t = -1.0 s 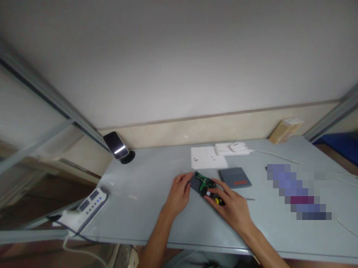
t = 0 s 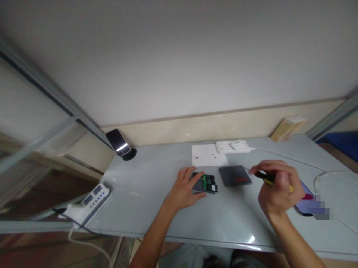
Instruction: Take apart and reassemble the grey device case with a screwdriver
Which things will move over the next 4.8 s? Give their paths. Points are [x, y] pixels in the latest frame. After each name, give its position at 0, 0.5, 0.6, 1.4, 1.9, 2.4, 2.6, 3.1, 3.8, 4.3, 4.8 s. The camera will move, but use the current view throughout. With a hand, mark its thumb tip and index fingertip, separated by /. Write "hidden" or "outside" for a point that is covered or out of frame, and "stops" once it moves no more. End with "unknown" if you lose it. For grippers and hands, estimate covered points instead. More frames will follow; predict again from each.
black and yellow screwdriver: [232, 171] [237, 159] [240, 158] [239, 157] [236, 157] [228, 163] [224, 164] [227, 164] [225, 159] [231, 162] [227, 165]
plain grey case half: [204, 185] [207, 182] [209, 182] stops
left hand: [204, 196]/[203, 173] [212, 190]/[214, 170] [214, 190]/[216, 169] [215, 186]/[216, 169] [200, 166]/[205, 164] [203, 168]/[204, 164] [204, 169]/[205, 167] [204, 168]/[205, 168] [206, 170]/[206, 169] [215, 185]/[213, 165] [216, 190]/[215, 169]

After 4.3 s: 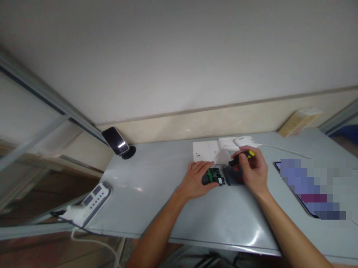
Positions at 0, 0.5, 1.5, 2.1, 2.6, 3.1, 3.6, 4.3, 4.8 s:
black and yellow screwdriver: [235, 161] [231, 164] [223, 162] [229, 162] [225, 161] [229, 163] [228, 164] [230, 166] [233, 161]
left hand: [218, 184]/[215, 163] [219, 189]/[218, 167] [220, 187]/[218, 168] [219, 186]/[217, 172] [219, 186]/[217, 174] stops
right hand: [239, 153]/[240, 149] [232, 158]/[232, 155] [218, 163]/[217, 163] [220, 159]/[224, 161] [229, 157]/[219, 157] [227, 159]/[225, 162] [229, 162]/[223, 165] [223, 162]/[226, 164] [229, 155]/[231, 157]

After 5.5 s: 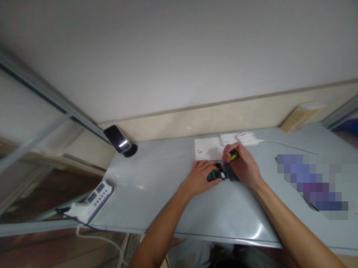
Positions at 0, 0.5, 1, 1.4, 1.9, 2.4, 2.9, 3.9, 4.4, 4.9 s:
black and yellow screwdriver: [232, 157] [233, 156] [231, 155] [225, 161] [227, 156] [228, 156] [230, 156] [233, 157] [233, 155] [235, 154]
right hand: [240, 146]/[230, 153] [240, 147]/[231, 158] [238, 147]/[233, 153] [229, 153]/[226, 159] [232, 145]/[227, 150] [232, 145]/[230, 150] [233, 147]/[233, 151] [243, 143]/[235, 147] [239, 145]/[231, 150] [245, 142]/[236, 150]

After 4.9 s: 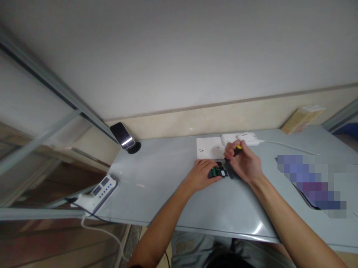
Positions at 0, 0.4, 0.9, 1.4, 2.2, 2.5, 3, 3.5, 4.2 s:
black and yellow screwdriver: [235, 152] [237, 152] [232, 150] [226, 150] [232, 151] [227, 154] [236, 152] [234, 149] [233, 155]
right hand: [245, 140]/[236, 148] [247, 140]/[238, 147] [242, 140]/[231, 147] [233, 137]/[225, 145] [231, 146]/[230, 146] [230, 147]/[228, 147] [233, 146]/[234, 148] [238, 142]/[233, 147] [234, 147]/[236, 151]

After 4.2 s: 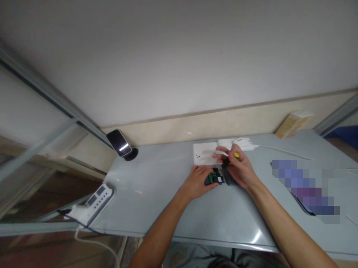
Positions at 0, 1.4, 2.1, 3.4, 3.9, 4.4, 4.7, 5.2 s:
black and yellow screwdriver: [228, 162] [232, 157] [226, 159] [236, 154] stops
right hand: [228, 153]/[231, 157] [228, 151]/[231, 154] [231, 149]/[230, 156] [246, 142]/[241, 146] unknown

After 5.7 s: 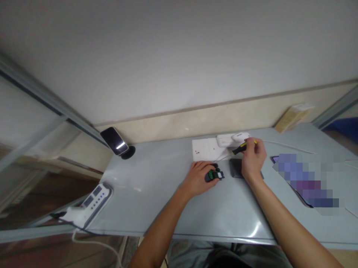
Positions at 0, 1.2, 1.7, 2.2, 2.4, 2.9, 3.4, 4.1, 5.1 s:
black and yellow screwdriver: [238, 150] [228, 157] [233, 154] [231, 154] [226, 158] [224, 158] [229, 154] [226, 153] [232, 149]
right hand: [250, 139]/[245, 141] [227, 148]/[226, 151] [229, 147]/[229, 148] [237, 145]/[230, 151] [230, 150]/[229, 152] [227, 152]/[227, 151] [227, 149]/[229, 149] [232, 144]/[227, 147] [238, 140]/[235, 140]

